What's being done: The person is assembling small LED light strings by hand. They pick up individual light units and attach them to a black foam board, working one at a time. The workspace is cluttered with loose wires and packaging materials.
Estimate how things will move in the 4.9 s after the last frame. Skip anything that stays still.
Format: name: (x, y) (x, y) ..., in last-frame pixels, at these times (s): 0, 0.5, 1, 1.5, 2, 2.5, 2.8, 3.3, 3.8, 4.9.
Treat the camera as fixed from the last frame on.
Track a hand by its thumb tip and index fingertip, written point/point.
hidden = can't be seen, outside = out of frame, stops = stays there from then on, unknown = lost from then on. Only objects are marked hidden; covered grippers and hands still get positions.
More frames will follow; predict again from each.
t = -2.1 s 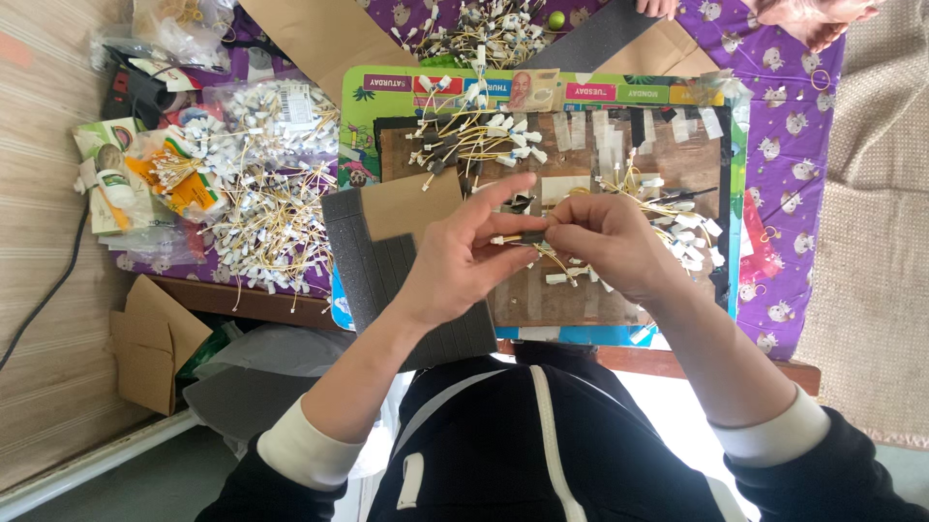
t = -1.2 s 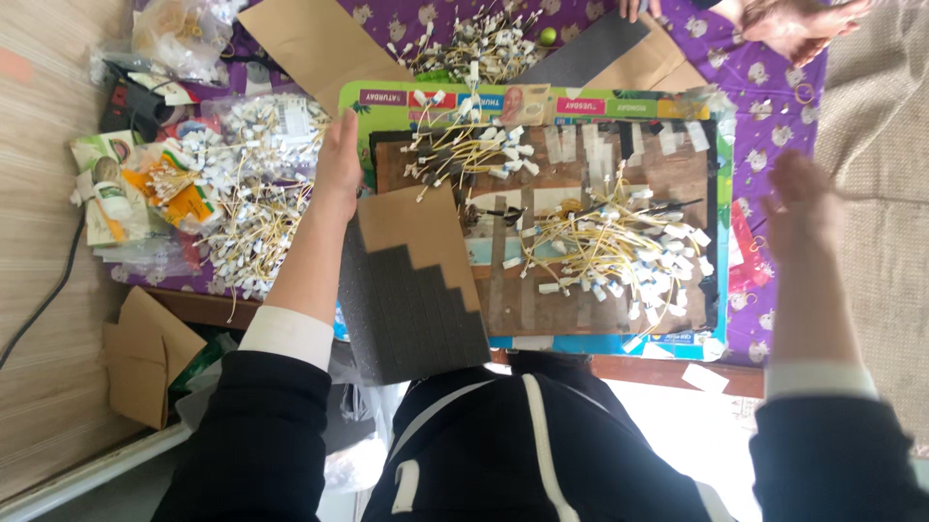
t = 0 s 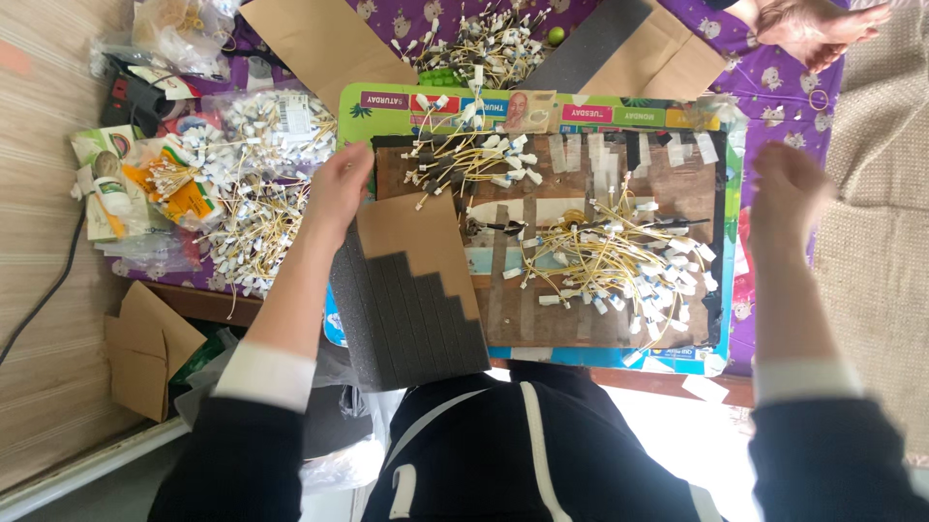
yellow LED wire with white connector: hidden hidden (551, 272) (560, 260) (489, 228) (503, 227) (507, 228) (511, 227) (509, 246) (497, 184)
small black foam strip: hidden hidden hidden (352, 240) (363, 234) (477, 244) (498, 239) (504, 232) (503, 239) (492, 186)
left hand: (366, 157)/(367, 148) (336, 241)/(322, 212) (357, 223)/(367, 195) (358, 249)/(343, 232) (381, 241)/(354, 232) (478, 262)/(470, 258) (490, 255)/(488, 258) (504, 235)/(501, 248) (470, 214)/(511, 229) (497, 208)/(502, 177)
right hand: (765, 159)/(762, 151) (596, 253)/(593, 244) (559, 280)/(555, 270) (556, 255)/(558, 238) (489, 228)/(486, 223) (518, 240)/(515, 208) (519, 236)/(518, 212) (519, 235)/(519, 221) (528, 245)/(526, 239) (578, 205)/(574, 188)

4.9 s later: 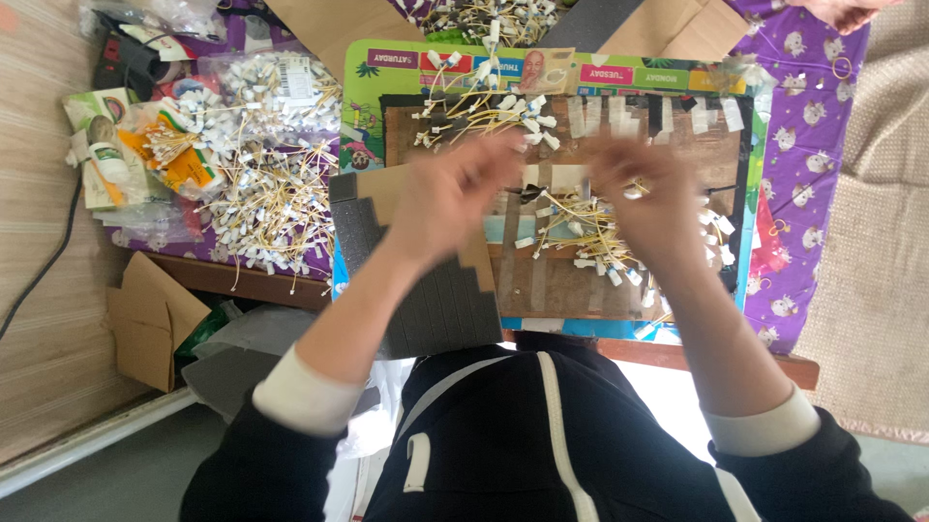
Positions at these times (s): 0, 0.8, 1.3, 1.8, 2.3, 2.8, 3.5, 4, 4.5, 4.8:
yellow LED wire with white connector: hidden (543, 237) (548, 236) (516, 186) (518, 193) (521, 195) (528, 201) (533, 213) (543, 227) (480, 121)
small black foam strip: hidden hidden (403, 236) (433, 203) (503, 210) (511, 200) (519, 195) (524, 204) (543, 224) (474, 123)
left hand: (514, 174)/(518, 142) (411, 253)/(419, 227) (417, 244)/(404, 217) (445, 209)/(427, 188) (502, 223)/(495, 231) (505, 208)/(496, 224) (489, 172)/(525, 195) (493, 180)/(508, 161) (544, 243)/(550, 178) (483, 123)/(483, 108)
right hand: (597, 172)/(593, 155) (546, 231)/(540, 215) (545, 231)/(545, 220) (516, 189)/(513, 179) (532, 202)/(535, 183) (532, 203)/(533, 190) (544, 210)/(541, 202) (551, 216)/(551, 212) (564, 214)/(555, 222) (615, 178)/(613, 160)

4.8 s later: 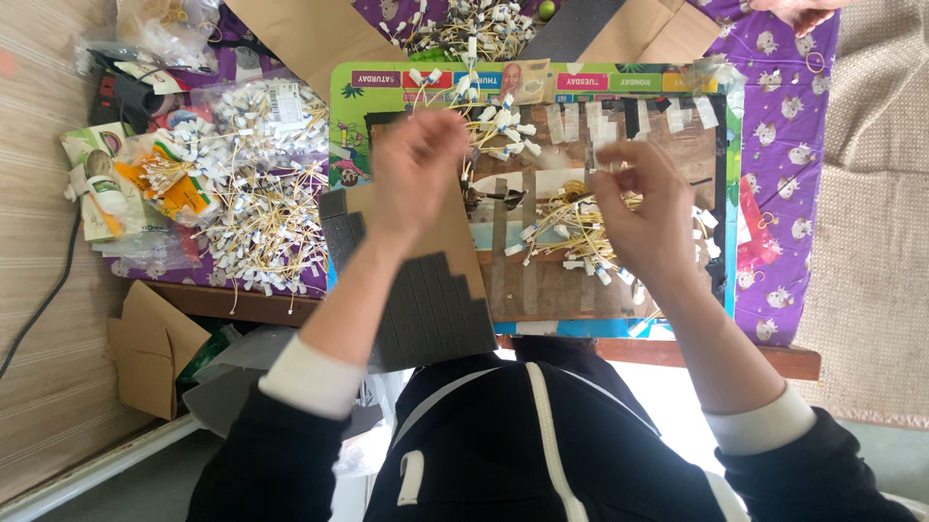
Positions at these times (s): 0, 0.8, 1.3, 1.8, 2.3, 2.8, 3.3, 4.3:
yellow LED wire with white connector: hidden (551, 225) (524, 192) (491, 185) (510, 199) (509, 202) (513, 195) (530, 227)
small black foam strip: hidden hidden (388, 243) (413, 226) (505, 218) (500, 208) (501, 194) (522, 228)
left hand: (464, 136)/(464, 121) (393, 262)/(390, 242) (407, 245)/(375, 237) (427, 232)/(400, 221) (496, 232)/(489, 231) (494, 217)/(488, 224) (458, 194)/(511, 214) (503, 235)/(506, 177)
right hand: (596, 184)/(595, 166) (559, 224)/(566, 209) (544, 204)/(528, 183) (513, 194)/(505, 181) (524, 206)/(511, 177) (523, 210)/(509, 184) (527, 197)/(526, 185) (541, 222)/(542, 221)

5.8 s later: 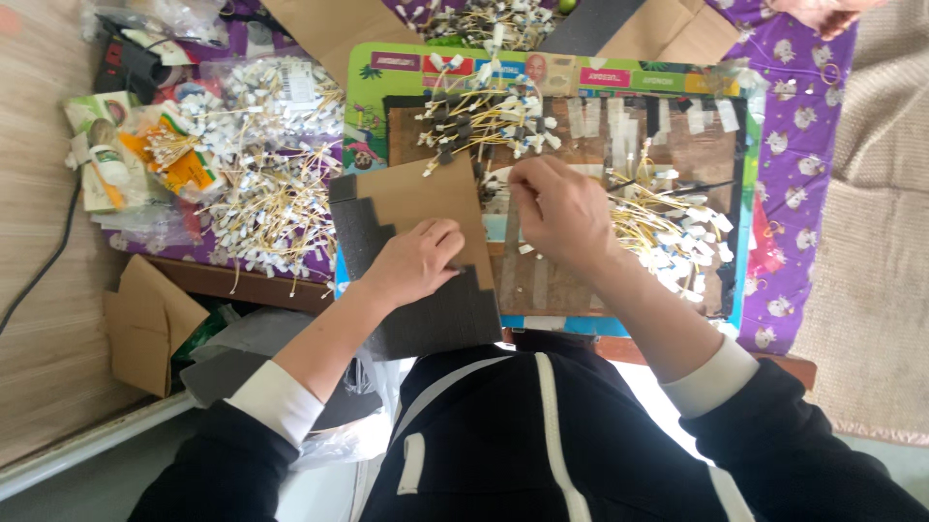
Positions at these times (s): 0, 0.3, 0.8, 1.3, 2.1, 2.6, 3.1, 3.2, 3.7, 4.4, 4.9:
yellow LED wire with white connector: (511, 180) (504, 177) (513, 178) (522, 188) (525, 186) (525, 206) (537, 225) (538, 229) (565, 273) hidden hidden
yellow LED wire with white connector: hidden hidden hidden hidden hidden hidden hidden hidden hidden (649, 183) (519, 184)
small black foam strip: (457, 268) (481, 245) (511, 222) (512, 201) (515, 191) (521, 204) (531, 224) (531, 231) hidden hidden hidden
left hand: (453, 273)/(452, 247) (484, 253)/(473, 239) (506, 234)/(495, 228) (510, 216)/(504, 218) (467, 186)/(511, 216) (518, 204)/(514, 170) (534, 241)/(546, 182) (533, 247)/(555, 195) (550, 276)/(567, 263) (428, 263)/(440, 228) (432, 276)/(434, 255)
right hand: (519, 182)/(518, 177) (511, 182)/(510, 180) (519, 188)/(511, 187) (534, 196)/(536, 173) (544, 189)/(546, 184) (547, 210)/(547, 204) (555, 226)/(557, 224) (554, 234)/(548, 234) (564, 262)/(554, 276) (663, 193)/(652, 181) (530, 193)/(518, 162)

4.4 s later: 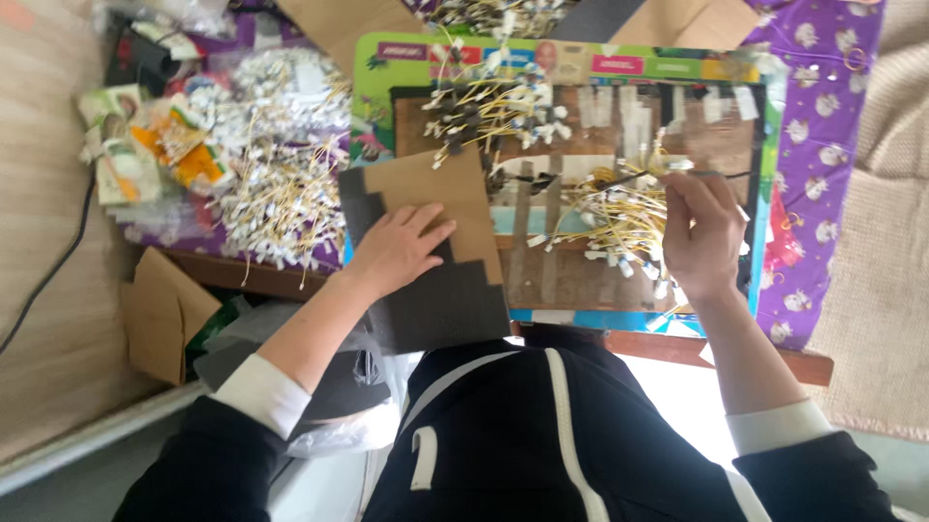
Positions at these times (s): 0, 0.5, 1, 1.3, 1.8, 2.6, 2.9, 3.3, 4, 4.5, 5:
yellow LED wire with white connector: (660, 180) (527, 181) (504, 171) (507, 175) (529, 181) (531, 183) (533, 180) (531, 202) (543, 215) hidden hidden
yellow LED wire with white connector: hidden hidden hidden hidden hidden hidden hidden hidden hidden (586, 209) (558, 209)
small black foam strip: hidden (444, 270) (452, 252) (491, 207) (484, 187) (523, 184) (523, 179) (531, 202) (542, 214) hidden hidden
left hand: (435, 261)/(447, 225) (439, 274)/(441, 253) (463, 264)/(440, 244) (486, 221)/(474, 214) (472, 202)/(469, 200) (520, 194)/(512, 206) (474, 168)/(523, 192) (535, 211)/(538, 176) (547, 225)/(556, 182) (418, 142)/(424, 120) (400, 256)/(401, 230)
right hand: (675, 191)/(664, 178) (538, 190)/(526, 159) (514, 178)/(512, 176) (514, 180)/(513, 178) (538, 192)/(533, 170) (539, 189)/(539, 179) (547, 195)/(545, 185) (555, 204)/(554, 197) (561, 217)/(560, 226) (593, 211)/(585, 200) (566, 208)/(561, 200)

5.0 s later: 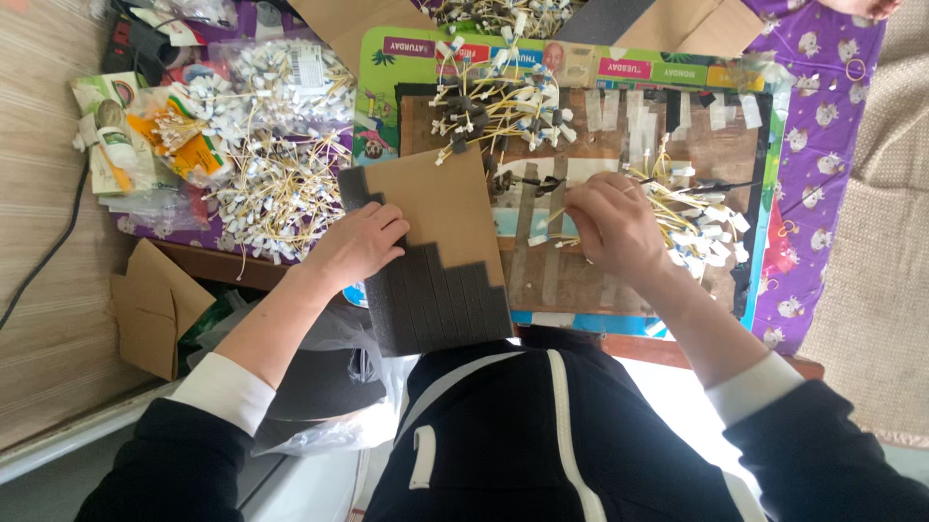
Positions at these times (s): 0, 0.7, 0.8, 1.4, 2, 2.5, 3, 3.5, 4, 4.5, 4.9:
yellow LED wire with white connector: (563, 212) (540, 184) (548, 178) (516, 174) (529, 188) (533, 188) (540, 187) (546, 206) (551, 214) (493, 95) hidden
small black foam strip: (401, 244) (477, 220) (493, 217) (483, 162) (508, 226) (521, 197) (531, 199) (541, 212) (548, 214) (476, 103) hidden
left hand: (400, 255)/(402, 229) (480, 234)/(464, 223) (491, 229)/(476, 222) (489, 186)/(472, 175) (504, 239)/(495, 233) (515, 207)/(506, 212) (508, 196)/(519, 225) (540, 226)/(539, 194) (542, 223)/(551, 164) (468, 99)/(475, 88) (412, 223)/(417, 196)
right hand: (571, 210)/(567, 203) (560, 187)/(552, 179) (561, 177)/(557, 166) (523, 186)/(520, 176) (548, 204)/(543, 175) (544, 200)/(540, 178) (552, 189)/(552, 181) (564, 209)/(563, 200) (573, 221)/(575, 223) (614, 208)/(612, 205) (611, 226)/(612, 221)

